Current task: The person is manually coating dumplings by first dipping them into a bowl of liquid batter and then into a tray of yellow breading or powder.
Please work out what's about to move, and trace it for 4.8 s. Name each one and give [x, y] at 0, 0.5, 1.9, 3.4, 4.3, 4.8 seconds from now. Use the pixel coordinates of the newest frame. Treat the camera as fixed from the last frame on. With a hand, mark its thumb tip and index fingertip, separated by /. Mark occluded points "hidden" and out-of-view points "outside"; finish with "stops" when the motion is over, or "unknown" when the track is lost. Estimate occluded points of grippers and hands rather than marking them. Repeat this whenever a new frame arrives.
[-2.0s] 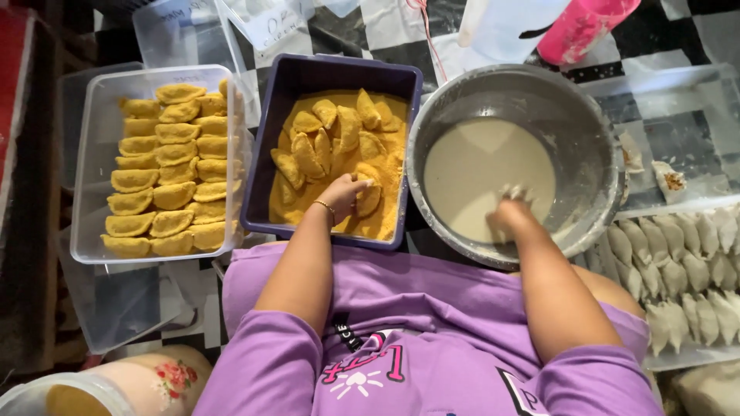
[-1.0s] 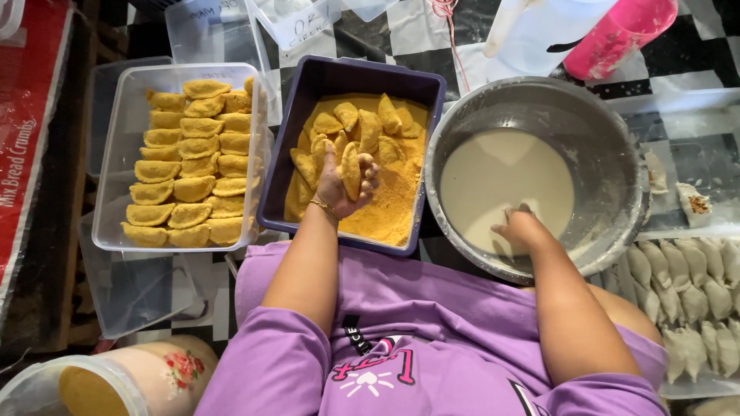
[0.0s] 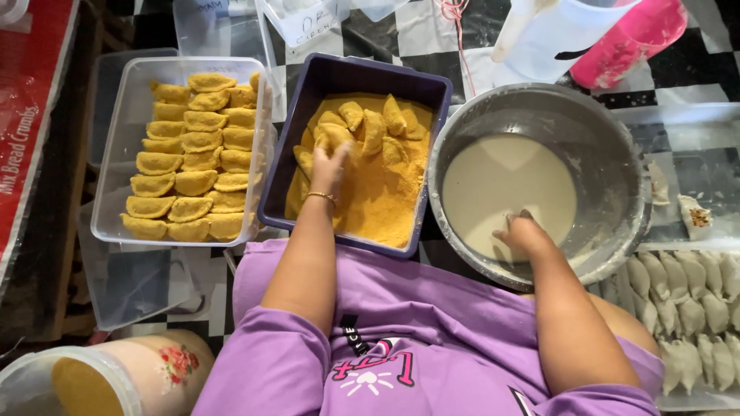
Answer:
clear container labelled ORI: [303, 18] [303, 18] [303, 18] [303, 18] [303, 18] outside
yellow breaded dumpling: hidden hidden [394, 187] [359, 165] [282, 48] hidden
left hand: [352, 143]/[329, 141] [352, 99]/[332, 111] [390, 179]/[390, 183] [380, 186]/[356, 164] [298, 55]/[282, 43] [266, 38]/[262, 9]
right hand: [495, 231]/[509, 219] [485, 232]/[492, 221] [443, 231]/[424, 215] [507, 213]/[505, 178] [489, 214]/[491, 208] [483, 227]/[484, 221]

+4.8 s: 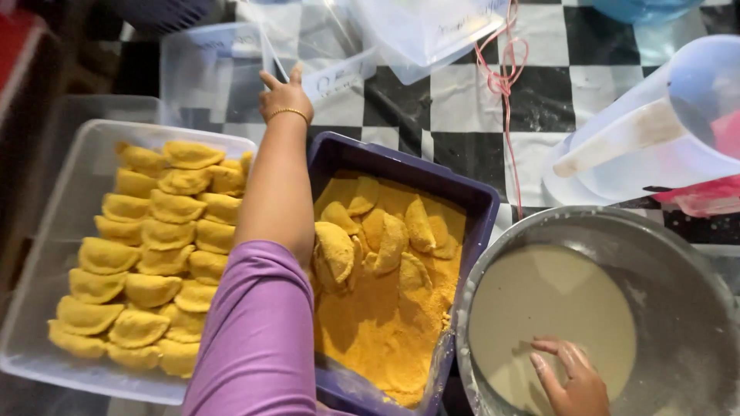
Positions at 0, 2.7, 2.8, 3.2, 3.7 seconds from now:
clear container with handwritten label: [214, 75] outside outside outside outside
clear container labelled ORI: [314, 49] outside outside outside outside
left hand: [295, 100]/[295, 67] outside outside outside outside

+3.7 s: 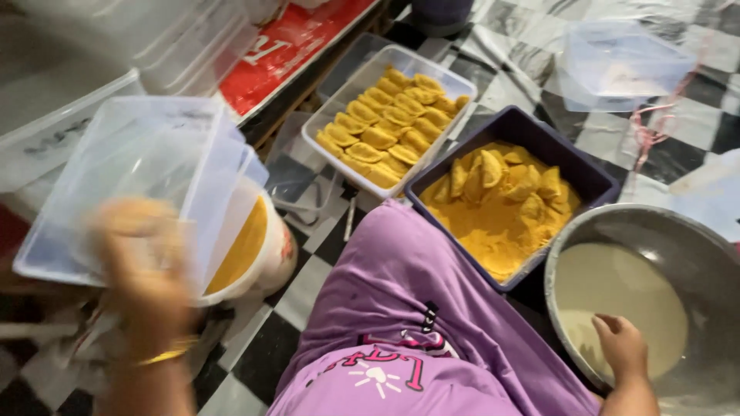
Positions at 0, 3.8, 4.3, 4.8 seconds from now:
large translucent plastic lid: [298, 168] [347, 40] outside outside
left hand: [171, 225]/[160, 218] [354, 134]/[341, 120] outside [102, 65]/[25, 45]

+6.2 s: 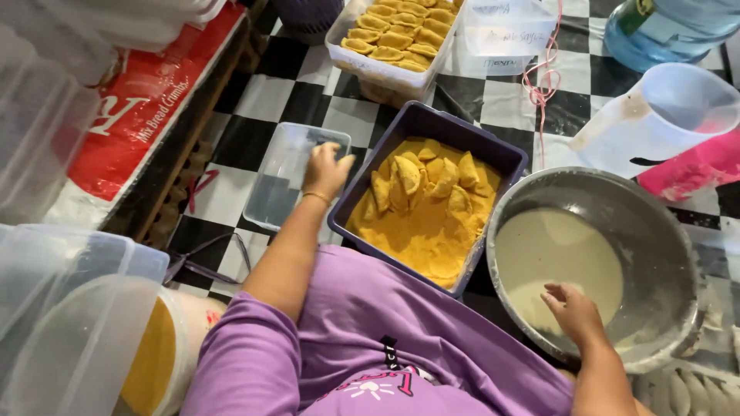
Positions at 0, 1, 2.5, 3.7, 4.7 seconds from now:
yellow breaded dumpling: hidden [341, 147] [300, 211] stops
left hand: [353, 162]/[341, 152] [347, 161]/[338, 145] [380, 179]/[372, 162] [321, 202]/[310, 187] [409, 209]/[392, 186]
right hand: [546, 298]/[550, 291] [542, 295]/[545, 288] [537, 284]/[539, 276] stops

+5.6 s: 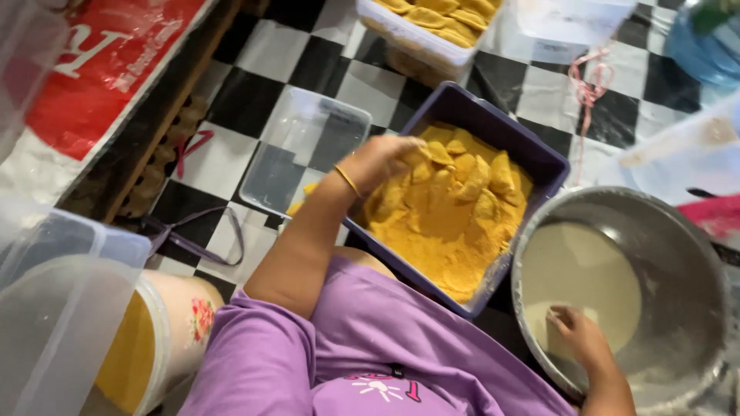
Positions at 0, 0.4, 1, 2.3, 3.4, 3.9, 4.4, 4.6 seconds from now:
yellow breaded dumpling: [414, 154] [340, 164] [329, 173] stops
yellow breaded dumpling: hidden hidden hidden [447, 197] [340, 154] stops
yellow breaded dumpling: hidden hidden hidden hidden hidden [446, 208] [433, 187] [408, 143]
left hand: [399, 169]/[418, 148] [339, 172]/[344, 164] [356, 142]/[365, 131] [438, 209]/[440, 187] [342, 147]/[339, 138] [445, 222]/[441, 202] [427, 191]/[433, 187] [396, 149]/[398, 133]

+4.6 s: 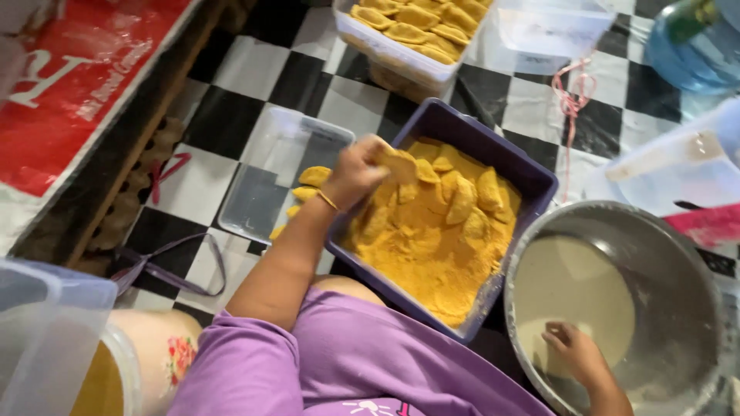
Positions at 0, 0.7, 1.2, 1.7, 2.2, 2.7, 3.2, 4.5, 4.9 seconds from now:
yellow breaded dumpling: [397, 164] [331, 156] stops
yellow breaded dumpling: hidden [427, 170] [431, 171] [434, 167] [437, 177] [332, 162] hidden [269, 222] [269, 222]
yellow breaded dumpling: hidden hidden hidden hidden hidden hidden hidden [421, 192] [280, 176]
left hand: [384, 172]/[385, 155] [317, 151]/[316, 144] [420, 165]/[427, 155] [429, 172]/[431, 163] [432, 150]/[438, 156] [328, 175]/[335, 168] [277, 207]/[273, 201] [418, 197]/[421, 186] [280, 180]/[271, 164]

